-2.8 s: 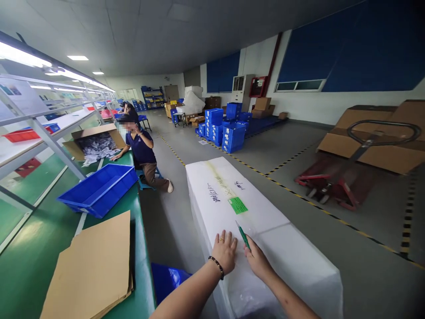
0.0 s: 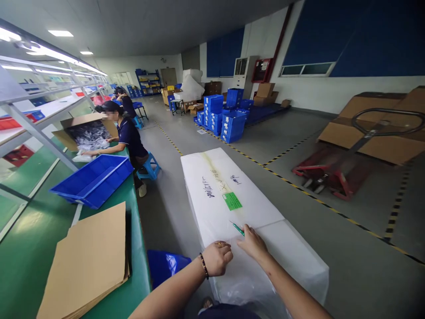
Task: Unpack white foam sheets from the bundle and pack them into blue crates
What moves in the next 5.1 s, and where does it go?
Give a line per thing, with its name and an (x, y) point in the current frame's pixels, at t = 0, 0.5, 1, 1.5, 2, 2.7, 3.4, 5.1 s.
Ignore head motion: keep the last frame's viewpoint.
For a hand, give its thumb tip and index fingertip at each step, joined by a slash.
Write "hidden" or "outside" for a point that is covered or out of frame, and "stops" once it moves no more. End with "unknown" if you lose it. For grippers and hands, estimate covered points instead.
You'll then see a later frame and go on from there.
green utility knife: (238, 229) (235, 227) (246, 215) (263, 206) (273, 203) (270, 250) (306, 220) (286, 256)
left hand: (228, 262)/(230, 261) (225, 264)/(228, 263) (242, 273)/(243, 239) (217, 243)/(209, 243) (196, 246)/(189, 248) (249, 298)/(241, 292) (192, 280)/(188, 283) (250, 292)/(252, 273)
right hand: (240, 239)/(243, 231) (244, 236)/(242, 230) (253, 225)/(248, 220) (270, 216)/(267, 212) (279, 213)/(275, 208) (279, 263)/(275, 255) (317, 236)/(310, 226) (290, 268)/(286, 262)

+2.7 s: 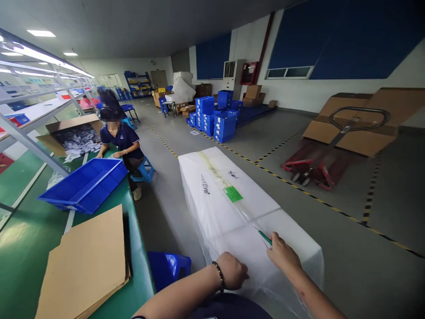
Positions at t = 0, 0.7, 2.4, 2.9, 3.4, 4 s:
green utility knife: (264, 237) (294, 206) (278, 239) hidden hidden (304, 212)
left hand: (249, 280)/(241, 276) (195, 271)/(191, 274) (249, 274)/(250, 257) unknown
right hand: (273, 247)/(269, 240) (303, 218)/(298, 211) (283, 249)/(279, 245) unknown

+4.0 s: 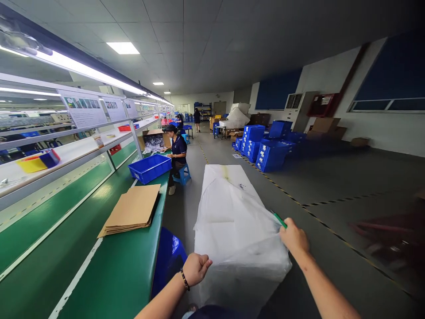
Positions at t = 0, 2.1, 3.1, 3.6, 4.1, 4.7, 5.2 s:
green utility knife: (280, 220) hidden hidden (216, 184) (220, 182) (217, 178) (218, 166)
plastic-wrapped bundle of white foam: (236, 232) hidden (207, 182) (198, 173) (203, 145) (203, 145) (202, 162)

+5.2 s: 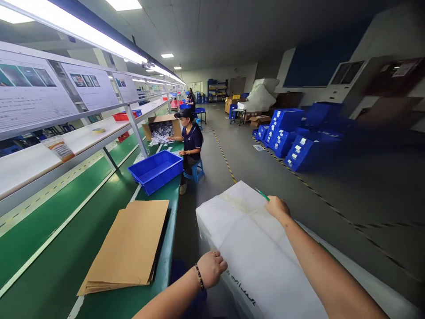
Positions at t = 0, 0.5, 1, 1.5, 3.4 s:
green utility knife: (263, 195) (272, 189) (276, 187) (244, 221) (108, 296)
plastic-wrapped bundle of white foam: (272, 257) (270, 250) (271, 258) (246, 232) (246, 232)
left hand: (221, 272)/(221, 271) (207, 296)/(203, 301) (198, 311)/(194, 315) (201, 309)/(203, 280) unknown
right hand: (264, 202)/(267, 204) (274, 197)/(275, 199) (276, 193)/(279, 195) (242, 227)/(240, 231) outside

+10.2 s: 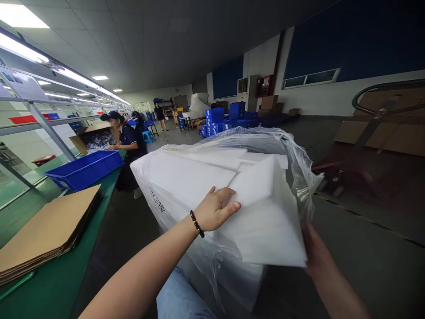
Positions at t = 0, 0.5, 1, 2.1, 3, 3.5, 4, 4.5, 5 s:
stack of white foam sheets: (262, 214) (284, 255) hidden hidden outside outside hidden outside outside
left hand: (242, 204)/(240, 195) (258, 261)/(251, 213) unknown

